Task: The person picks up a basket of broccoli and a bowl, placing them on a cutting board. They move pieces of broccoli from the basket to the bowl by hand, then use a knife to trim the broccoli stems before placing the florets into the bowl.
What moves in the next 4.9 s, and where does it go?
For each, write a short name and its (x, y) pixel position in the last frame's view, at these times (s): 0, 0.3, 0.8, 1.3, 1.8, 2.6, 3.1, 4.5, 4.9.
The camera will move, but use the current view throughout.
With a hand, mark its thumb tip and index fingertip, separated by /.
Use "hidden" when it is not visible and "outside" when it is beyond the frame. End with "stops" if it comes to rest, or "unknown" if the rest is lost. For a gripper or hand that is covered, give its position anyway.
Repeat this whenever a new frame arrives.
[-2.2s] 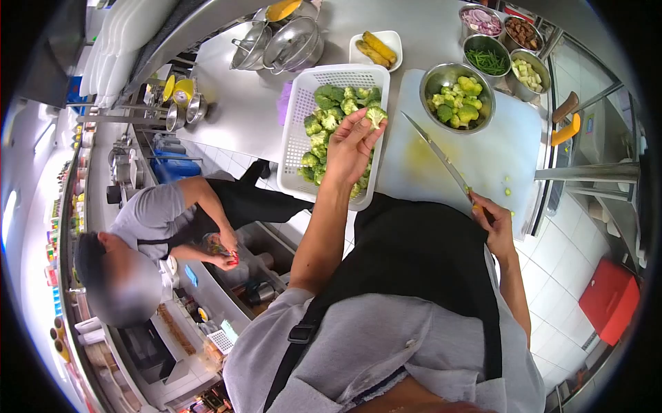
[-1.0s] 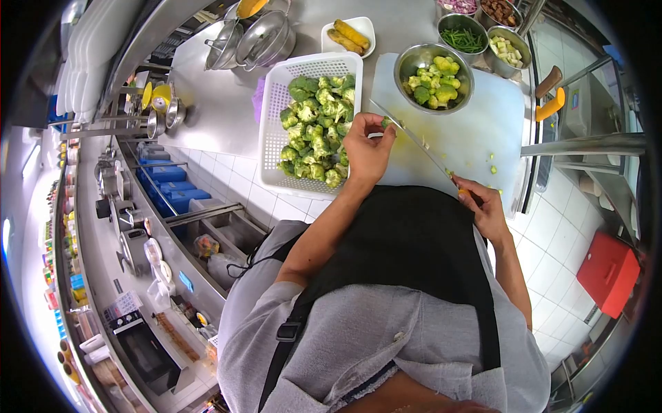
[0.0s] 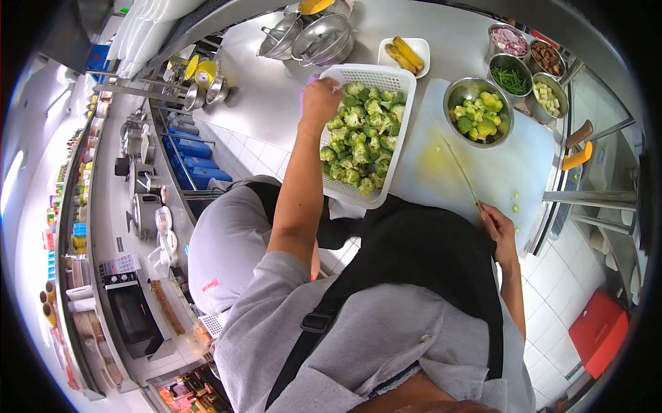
broccoli floret: hidden hidden hidden (337, 90) (338, 96) (392, 118) (437, 162) hidden hidden
left hand: (344, 97)/(337, 87) (352, 121)/(345, 114) (329, 101)/(326, 96) (340, 106)/(337, 105) (333, 98)/(332, 92) (386, 129)/(402, 104) (438, 174)/(431, 160) (378, 106)/(363, 93) (361, 92)/(361, 84)

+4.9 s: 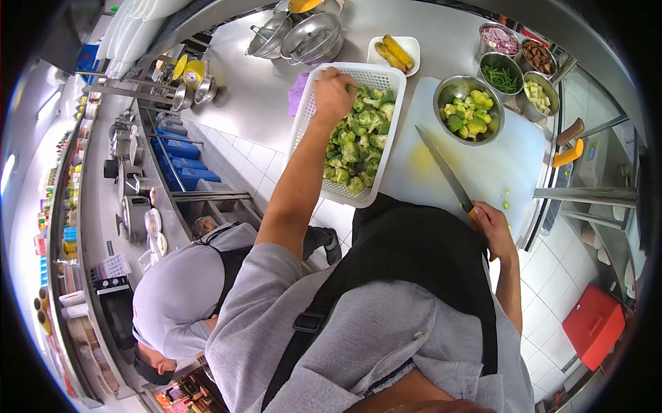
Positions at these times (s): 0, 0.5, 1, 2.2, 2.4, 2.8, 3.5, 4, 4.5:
broccoli floret: hidden (368, 93) (430, 170) (418, 156) (363, 99) hidden hidden hidden hidden
broccoli floret: hidden hidden hidden hidden hidden hidden (416, 130) (423, 141) (429, 150)
left hand: (351, 91)/(350, 83) (361, 99)/(360, 96) (431, 173)/(424, 163) (420, 159)/(411, 151) (369, 105)/(357, 101) (374, 98)/(369, 92) (399, 138)/(403, 131) (416, 157)/(414, 136) (423, 157)/(421, 138)

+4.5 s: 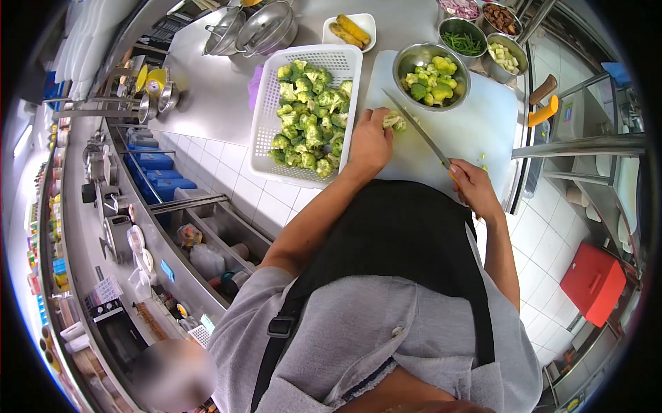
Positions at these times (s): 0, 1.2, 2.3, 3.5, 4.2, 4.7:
kitchen knife with orange handle: (426, 138) (421, 139) (432, 159) (425, 146) (403, 138) (398, 138)
broccoli floret: (394, 122) (400, 133) (413, 144) (381, 130) hidden hidden
left hand: (388, 130)/(384, 111) (393, 129)/(386, 135) (416, 158)/(405, 139) (390, 145)/(371, 115) (307, 86)/(311, 85) (309, 95)/(311, 85)
right hand: (454, 167)/(447, 164) (452, 172)/(446, 171) (456, 193)/(450, 190) (452, 180)/(445, 177) (418, 177)/(422, 170) (405, 176)/(413, 165)

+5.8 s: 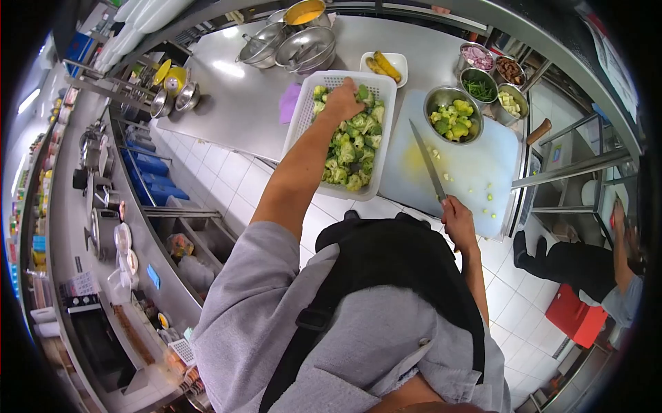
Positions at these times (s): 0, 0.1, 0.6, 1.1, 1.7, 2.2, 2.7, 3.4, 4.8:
kitchen knife with orange handle: (430, 168) (432, 169) (448, 177) (447, 174) (444, 183) (442, 196) (441, 195) (444, 179) (437, 176)
broccoli floret: hidden hidden hidden (433, 162) (423, 174) (424, 172) (422, 172) (427, 167) hidden
left hand: (364, 104)/(352, 87) (356, 110)/(349, 94) (353, 89)/(353, 78) (427, 159)/(435, 148) (420, 176)/(416, 167) (421, 175)/(417, 170) (422, 175)/(418, 171) (421, 171)/(418, 164) (479, 323)/(494, 318)
right hand: (446, 201)/(443, 205) (444, 201)/(441, 205) (457, 203)/(454, 203) (457, 204)/(456, 204) (459, 219)/(455, 215) (459, 238)/(458, 228) (453, 231)/(455, 220) (457, 211)/(454, 207) (447, 205)/(449, 197)

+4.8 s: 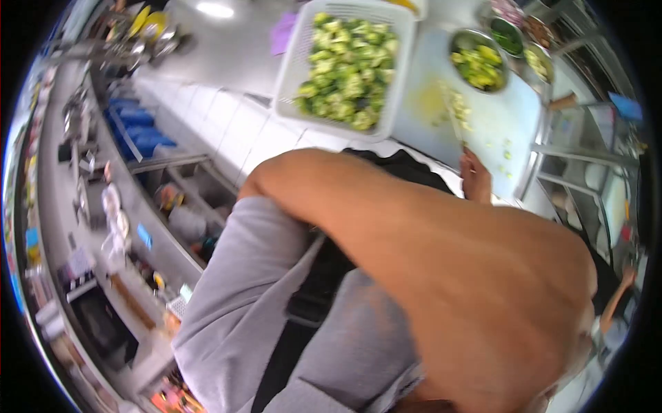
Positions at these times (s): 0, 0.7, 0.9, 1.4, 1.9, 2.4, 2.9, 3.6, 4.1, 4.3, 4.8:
broccoli floret: hidden hidden hidden hidden (395, 56) (440, 113) (441, 119) (439, 116) (421, 78) (368, 16) hidden
left hand: (519, 330)/(532, 324) (338, 45)/(343, 44) (339, 44)/(345, 36) (337, 40)/(334, 39) (386, 56)/(395, 45) (442, 121)/(438, 105) (444, 116)/(437, 106) (442, 110)/(435, 109) (414, 75)/(411, 69) (356, 12)/(352, 4) (344, 39)/(339, 31)
right hand: (463, 158)/(466, 149) (464, 156)/(465, 148) (462, 157)/(464, 148) (462, 158)/(464, 149) (467, 157)/(466, 150) (466, 163)/(460, 167) (470, 171)/(465, 168) (467, 165)/(463, 162) (467, 154)/(461, 152) stops

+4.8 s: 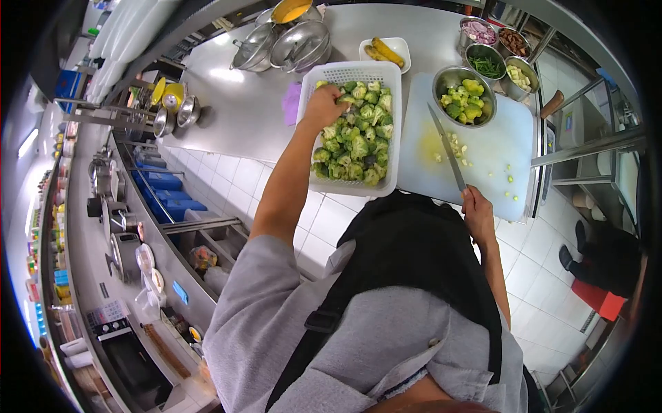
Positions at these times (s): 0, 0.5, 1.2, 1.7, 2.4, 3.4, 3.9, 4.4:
kitchen knife with orange handle: (451, 157) (443, 170) (461, 165) (467, 174) (469, 192) stops
broccoli floret: hidden (400, 109) (442, 158) (439, 142) (437, 140) (431, 140) (434, 146) (442, 154)
left hand: (344, 105)/(339, 98) (387, 111)/(396, 94) (443, 166)/(441, 150) (437, 149)/(433, 133) (440, 153)/(434, 138) (435, 151)/(426, 139) (437, 157)/(428, 147) (443, 163)/(437, 151)
right hand: (468, 190)/(464, 192) (467, 199)/(466, 204) (476, 201)/(473, 193) (485, 223)/(486, 208) (488, 242)/(490, 224) (487, 247)/(492, 228) (486, 239)/(491, 222) (485, 239)/(488, 225)

